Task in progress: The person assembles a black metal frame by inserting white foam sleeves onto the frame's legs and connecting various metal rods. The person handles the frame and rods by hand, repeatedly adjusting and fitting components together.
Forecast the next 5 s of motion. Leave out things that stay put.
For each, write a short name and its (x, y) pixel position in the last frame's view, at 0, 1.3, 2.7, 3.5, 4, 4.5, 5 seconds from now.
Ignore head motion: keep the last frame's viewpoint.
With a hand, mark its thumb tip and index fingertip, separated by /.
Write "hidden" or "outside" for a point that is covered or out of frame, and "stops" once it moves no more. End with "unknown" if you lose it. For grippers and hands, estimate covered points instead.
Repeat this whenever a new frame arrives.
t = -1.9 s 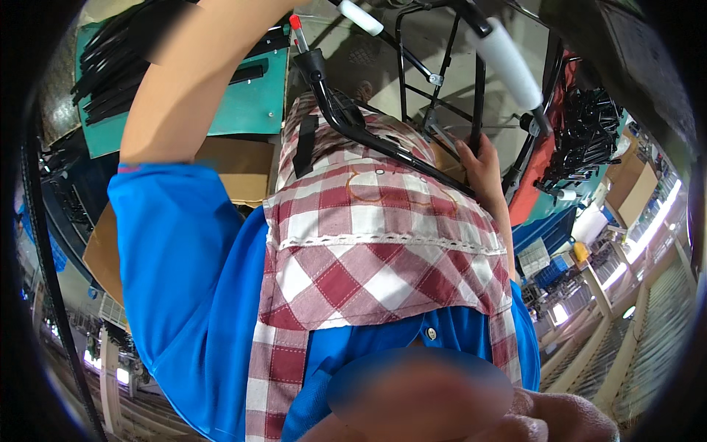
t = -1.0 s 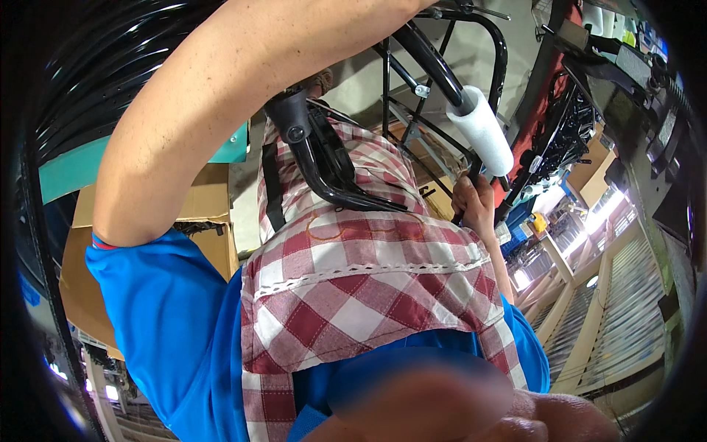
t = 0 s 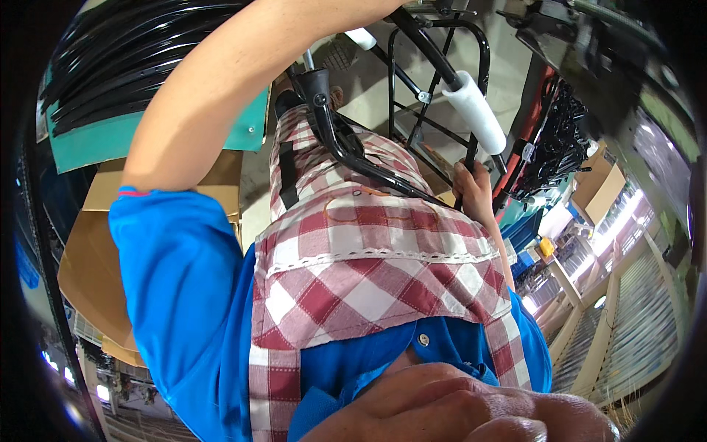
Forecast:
black metal tube frame: (433, 124) (426, 105) (426, 105) (418, 102) (417, 102) (424, 103) (418, 102)
black tube with white foam sleeve: (439, 62) (491, 118) (452, 22) (458, 22) (456, 23) (450, 14) (456, 22)
left hand: outside (405, 83)/(434, 54) (433, 1)/outside outside outside outside outside
right hand: (456, 165)/(458, 168) (439, 140)/(439, 122) (436, 140)/(435, 127) (441, 135)/(441, 129) (451, 120)/(444, 132) (445, 109)/(435, 122) (443, 113)/(438, 125)

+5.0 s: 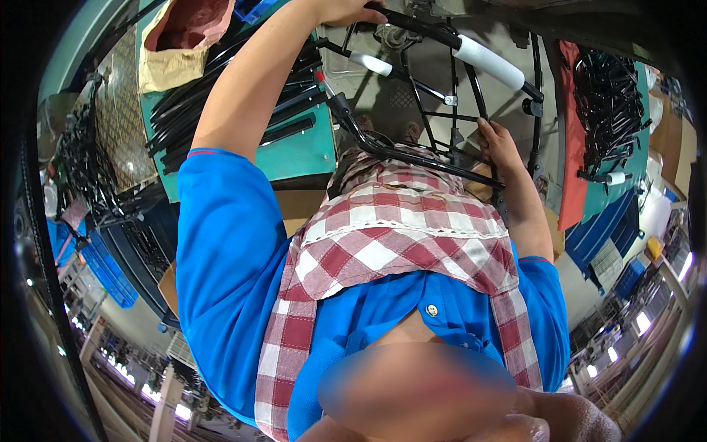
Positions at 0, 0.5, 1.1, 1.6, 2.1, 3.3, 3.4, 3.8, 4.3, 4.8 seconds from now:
black metal tube frame: (454, 116) (474, 123) (473, 126) (471, 128) (460, 122) (457, 127) (457, 126) (456, 126) (453, 139) (455, 141)
black tube with white foam sleeve: (436, 33) (457, 42) (450, 36) (446, 37) (442, 30) (443, 35) (443, 33) (433, 57) (414, 112) (361, 123)
left hand: (382, 22)/(376, 12) (400, 25)/(391, 14) (385, 25)/(379, 11) (373, 26)/(369, 12) (379, 21)/(379, 12) (402, 33)/(403, 11) (399, 31)/(398, 13) (389, 63)/(394, 44) (374, 122)/(364, 111) (333, 131)/(330, 118)
right hand: (479, 118)/(480, 132) (495, 127)/(490, 129) (492, 124)/(489, 130) (488, 127)/(486, 133) (485, 122)/(481, 124) (479, 124)/(477, 125) (480, 124)/(478, 125) (482, 128)/(481, 129) (494, 127)/(492, 125) (492, 120)/(493, 123)

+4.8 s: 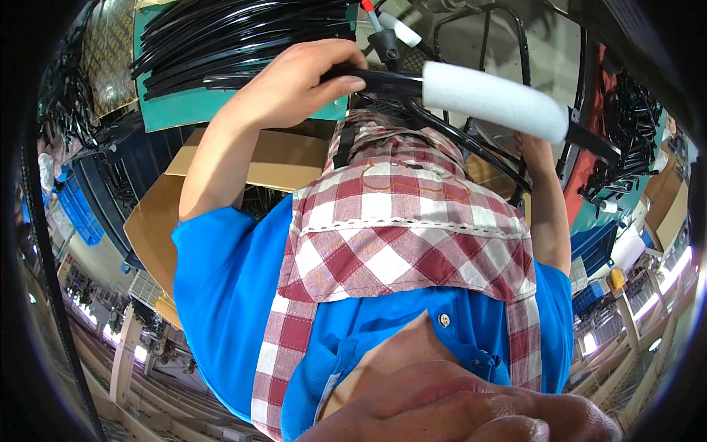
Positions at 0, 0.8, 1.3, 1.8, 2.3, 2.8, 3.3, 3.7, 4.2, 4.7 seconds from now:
black metal tube frame: (473, 125) (476, 102) (481, 100) (479, 101) (478, 101) (478, 99) (478, 100) (483, 103) (488, 105) (504, 115)
black tube with white foam sleeve: (394, 83) (329, 90) (297, 66) (329, 51) (332, 44) (329, 50) (193, 57) (172, 34) (175, 12) (162, 22)
left hand: (359, 85)/(357, 68) (288, 124)/(303, 106) (288, 132)/(293, 87) (308, 125)/(316, 68) (312, 134)/(323, 62) (312, 119)/(317, 78) (206, 71)/(222, 73) (194, 36)/(190, 39) (164, 7)/(143, 17) outside

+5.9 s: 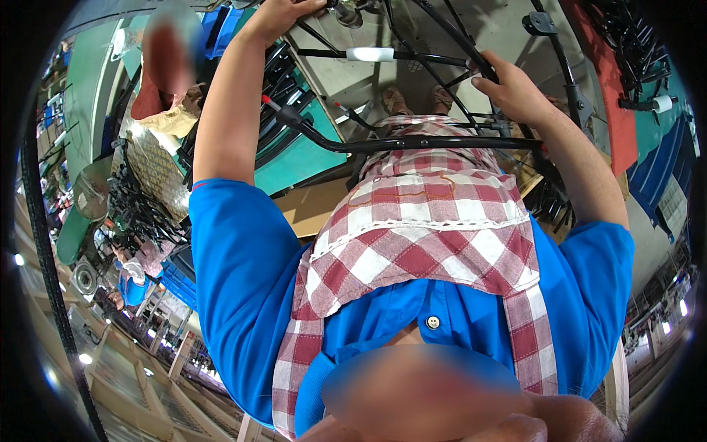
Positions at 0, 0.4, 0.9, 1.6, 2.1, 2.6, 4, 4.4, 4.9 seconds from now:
black metal tube frame: (458, 80) (467, 80) (453, 80) (467, 95) (465, 84) (467, 79) (478, 69) stops
curved black metal tube: (290, 142) (290, 142) (290, 142) (290, 142) (290, 142) (290, 142) (290, 142) (281, 144) (303, 107)
left hand: outside/(319, 6) (325, 7)/(321, 6) (400, 63)/(399, 34) (469, 68)/(443, 63) (344, 33)/(340, 26) outside/(323, 8) (289, 149)/(281, 140) (282, 158)/(265, 149) (290, 148)/(286, 139)
right hand: (475, 78)/(476, 65) (480, 83)/(481, 62) (455, 104)/(459, 79) (549, 67)/(548, 67) (549, 72)/(546, 82) (562, 69)/(562, 78) (560, 62)/(564, 70) stops

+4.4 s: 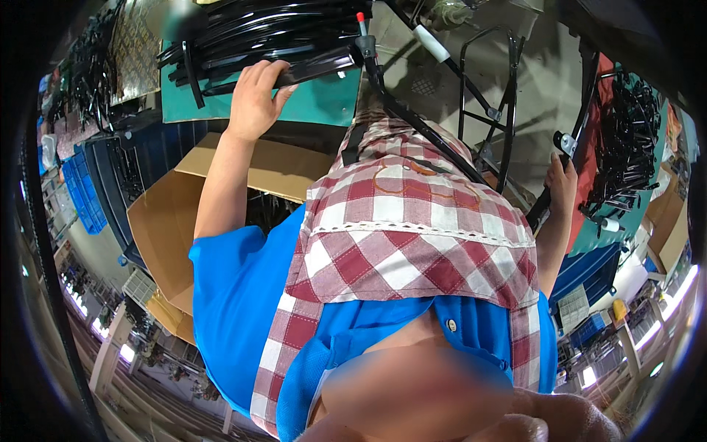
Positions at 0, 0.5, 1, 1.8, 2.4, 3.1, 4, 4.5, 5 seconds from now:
black metal tube frame: (489, 123) (490, 123) (491, 123) (480, 111) (477, 111) (490, 124) (492, 107) (497, 122) (494, 129)
curved black metal tube: (282, 76) (367, 52) (349, 55) outside (382, 30) (467, 75) (467, 103) (449, 121) (448, 121)
left hand: (294, 86)/(287, 65) (377, 74)/(359, 65) (412, 77)/(410, 53) outside outside (373, 6)/(405, 20) (442, 94)/(431, 82) (437, 112)/(433, 99) (429, 109)/(426, 92)
right hand: (554, 153)/(554, 160) (554, 153)/(553, 160) (543, 148)/(542, 156) (532, 135)/(531, 143) (527, 132)/(527, 141) (586, 186)/(555, 166) (553, 174)/(556, 153) (570, 147)/(583, 129) (565, 159)/(578, 141)

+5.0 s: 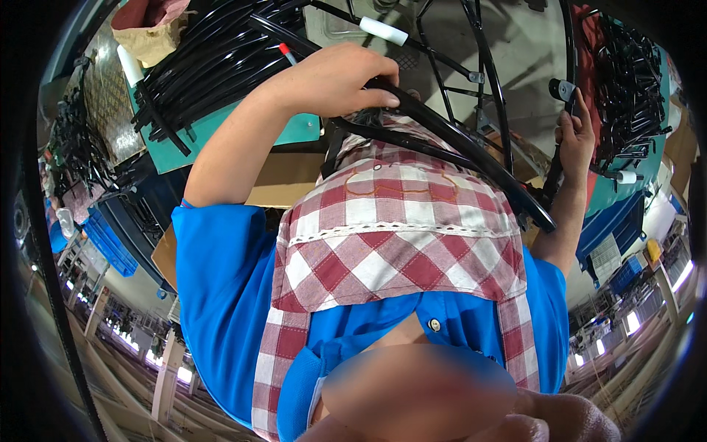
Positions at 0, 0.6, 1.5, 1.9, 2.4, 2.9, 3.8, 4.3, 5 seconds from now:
black metal tube frame: (479, 95) (474, 95) (471, 93) (470, 91) (474, 92) (470, 92) (496, 109) (495, 112) (488, 98)
curved black metal tube: (414, 108) (404, 92) (402, 90) (394, 79) (384, 69) (393, 74) (384, 143) (379, 208) (360, 159)
left hand: (391, 101)/(384, 82) (389, 91)/(393, 73) (396, 100)/(408, 78) (386, 86)/(388, 64) (368, 67)/(365, 56) (392, 84)/(386, 60) (305, 137)/(285, 124) (313, 176)/(302, 178) (367, 114)/(368, 115)
right hand: (563, 113)/(573, 91) (553, 118)/(567, 94) (549, 119)/(564, 95) (548, 119)/(562, 97) (549, 122)/(551, 109) (541, 122)/(552, 103) (597, 133)/(607, 113) (601, 142)/(612, 122) (591, 124)/(602, 104)

